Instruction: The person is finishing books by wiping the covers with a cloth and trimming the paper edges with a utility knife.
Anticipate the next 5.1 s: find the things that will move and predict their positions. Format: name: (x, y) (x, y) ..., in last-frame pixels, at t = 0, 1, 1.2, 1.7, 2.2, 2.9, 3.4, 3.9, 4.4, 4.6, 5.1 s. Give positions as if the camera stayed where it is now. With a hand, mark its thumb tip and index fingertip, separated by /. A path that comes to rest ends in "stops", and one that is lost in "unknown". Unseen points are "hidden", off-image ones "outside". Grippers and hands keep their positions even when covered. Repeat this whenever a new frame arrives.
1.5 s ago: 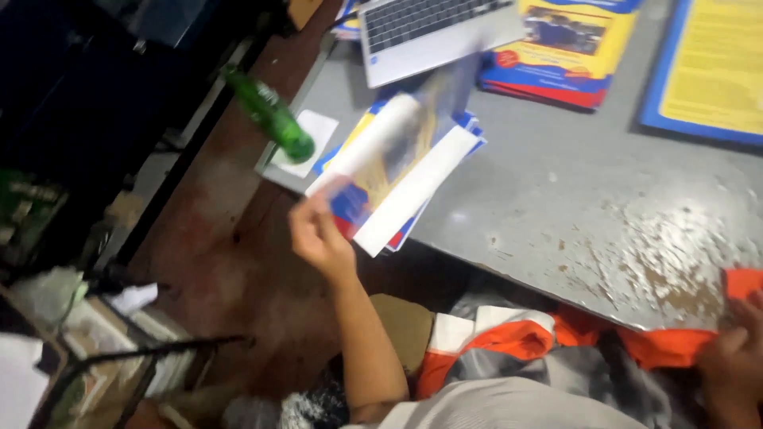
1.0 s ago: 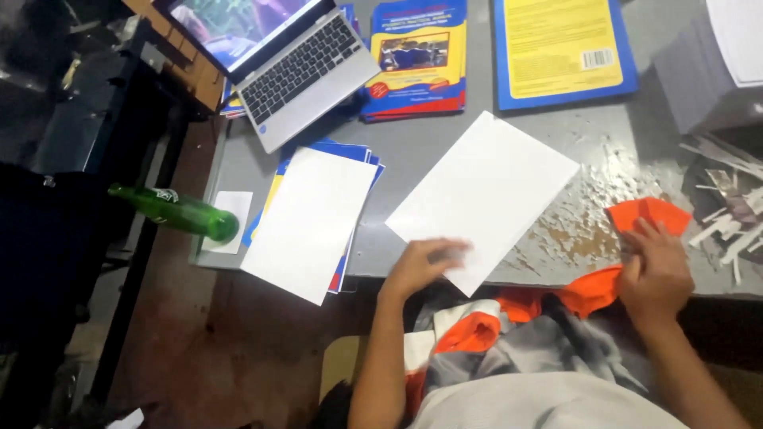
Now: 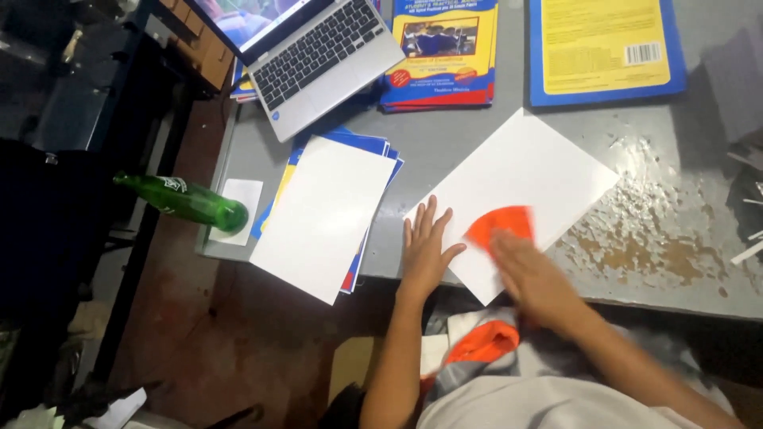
white-backed book cover sheet: (510, 200) (516, 225) (516, 226) (520, 227) (520, 226) (528, 231) (544, 216) stops
orange and grey cloth: (501, 229) (543, 322) (554, 320) stops
utility knife blade: hidden outside outside outside outside (662, 307) (632, 297) (631, 296) (634, 297) (634, 291) (641, 294)
left hand: (464, 245)/(450, 211) (445, 242)/(470, 226) (440, 242)/(469, 225) (474, 253)/(470, 228) (464, 258)/(457, 221) (578, 254)/(567, 212) (592, 253)/(588, 212) (593, 251)/(590, 211) (591, 251)/(589, 212) (589, 247)/(585, 207) (586, 246)/(586, 207)
right hand: (499, 275)/(489, 247) (569, 333)/(552, 320) outside outside outside (651, 324)/(644, 323) (634, 321)/(630, 315) (630, 319)/(624, 316) (625, 322)/(623, 320) (629, 318)/(627, 316) (638, 321)/(632, 323)

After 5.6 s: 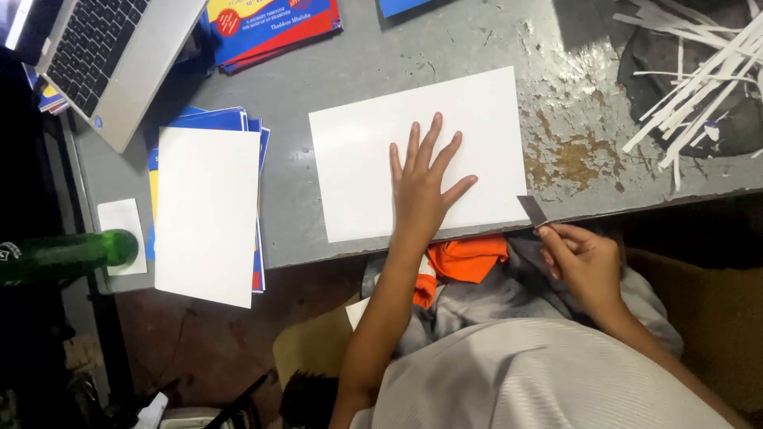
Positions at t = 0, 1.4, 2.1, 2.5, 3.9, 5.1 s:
left hand: (474, 178)/(461, 136) (484, 181)/(464, 140) (484, 180)/(464, 140) (485, 179)/(463, 140) (509, 177)/(518, 152) (510, 178)/(519, 153)

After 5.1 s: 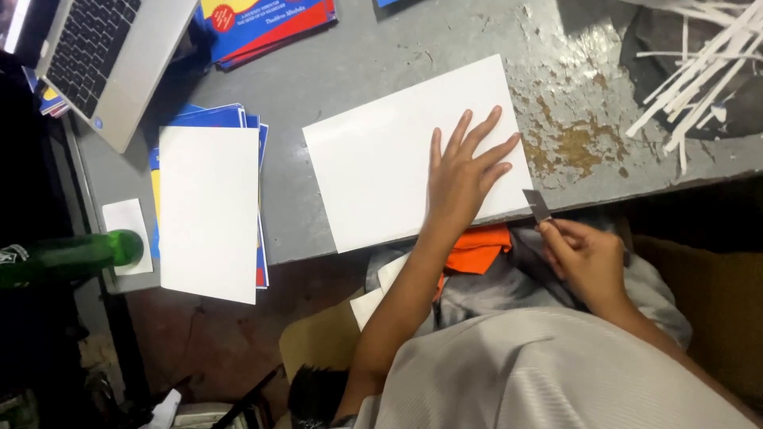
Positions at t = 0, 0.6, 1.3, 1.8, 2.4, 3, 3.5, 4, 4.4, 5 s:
utility knife blade: (539, 207) (535, 206) (526, 207) (529, 204) (524, 203) (520, 204) (516, 207) (515, 211) (507, 206) (521, 203)
left hand: (511, 165)/(519, 139) (510, 163)/(519, 135) (511, 163)/(520, 137) (511, 162)/(520, 136) (510, 162)/(518, 137) (511, 163)/(520, 135) (510, 162)/(519, 136) (511, 163)/(520, 135) (511, 163)/(518, 135) (507, 158)/(517, 123)
right hand: (539, 231)/(540, 226) (539, 228)/(540, 225) (529, 228)/(528, 228) (536, 225)/(533, 222) (532, 223)/(529, 219) (525, 223)/(522, 220) (523, 226)/(519, 224) (518, 234)/(518, 231) (511, 226)/(508, 224) (526, 222)/(524, 222)

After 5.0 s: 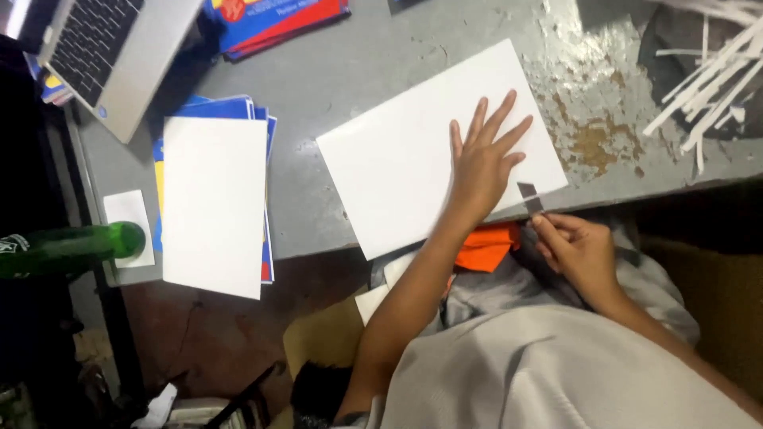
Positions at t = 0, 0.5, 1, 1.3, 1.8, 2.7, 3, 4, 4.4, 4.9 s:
utility knife blade: (532, 201) (525, 202) (520, 202) (517, 209) (511, 205) (515, 204) (515, 208) (500, 207) (499, 213) (493, 213)
left hand: (521, 156)/(533, 121) (522, 156)/(532, 120) (523, 154)/(533, 119) (523, 152)/(533, 117) (524, 153)/(533, 117) (501, 163)/(506, 110) (489, 156)/(481, 100) stops
right hand: (536, 221)/(534, 221) (530, 222)/(527, 223) (526, 223)/(525, 220) (522, 228)/(520, 225) (515, 224)/(512, 219) (527, 223)/(526, 216) (525, 227)/(521, 224) (506, 225)/(503, 225) (506, 231)/(504, 231) (500, 230)/(495, 234)

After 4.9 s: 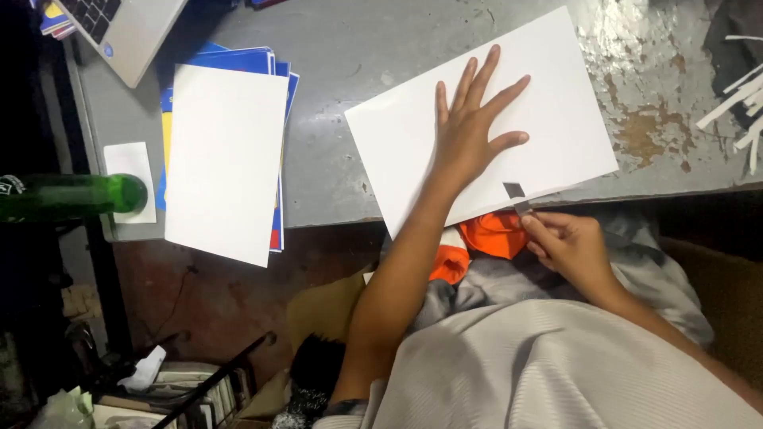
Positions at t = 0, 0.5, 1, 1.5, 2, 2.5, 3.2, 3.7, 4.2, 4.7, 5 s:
white-backed book cover sheet: (480, 127) (516, 113) (519, 113) (519, 114) (519, 112) (520, 111) (520, 113) (522, 113) stops
utility knife blade: (520, 200) (557, 196) (552, 198) (544, 198) (535, 194) (529, 194) (525, 198) (520, 200) (521, 207) (510, 204) (507, 204)
left hand: (525, 138)/(526, 78) (560, 126)/(565, 62) (562, 127)/(571, 60) (562, 126)/(570, 62) (563, 125)/(570, 62) stops
right hand: (526, 219)/(519, 223) (563, 217)/(558, 216) (559, 221)/(552, 217) (550, 217)/(545, 218) (541, 214)/(530, 220) (534, 213)/(526, 223) (531, 216)/(524, 223) (528, 219)/(522, 228) (531, 228)/(523, 233) (517, 222)/(512, 233) (517, 222)/(514, 238)

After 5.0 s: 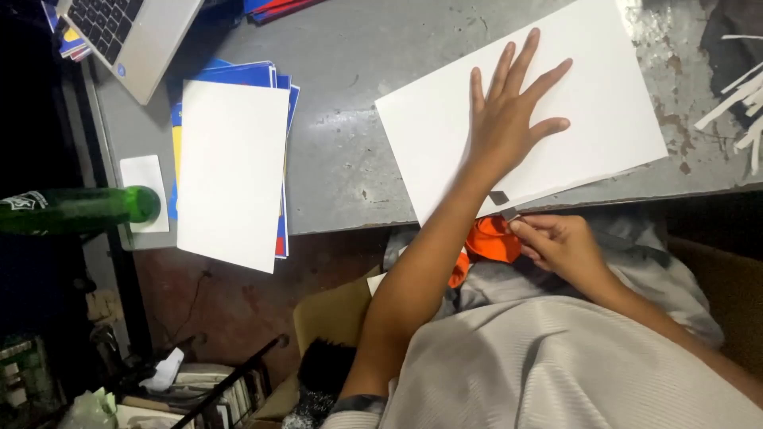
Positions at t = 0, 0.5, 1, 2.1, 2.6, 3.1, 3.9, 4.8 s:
left hand: (564, 125)/(568, 62) (539, 117)/(541, 57) (518, 140)/(508, 64) stops
right hand: (515, 226)/(513, 241) (520, 220)/(513, 227) (530, 229)/(524, 230) (524, 223)/(523, 221) (527, 226)/(525, 222) (521, 222)/(519, 222) (520, 223)/(514, 228) (517, 223)/(513, 237)

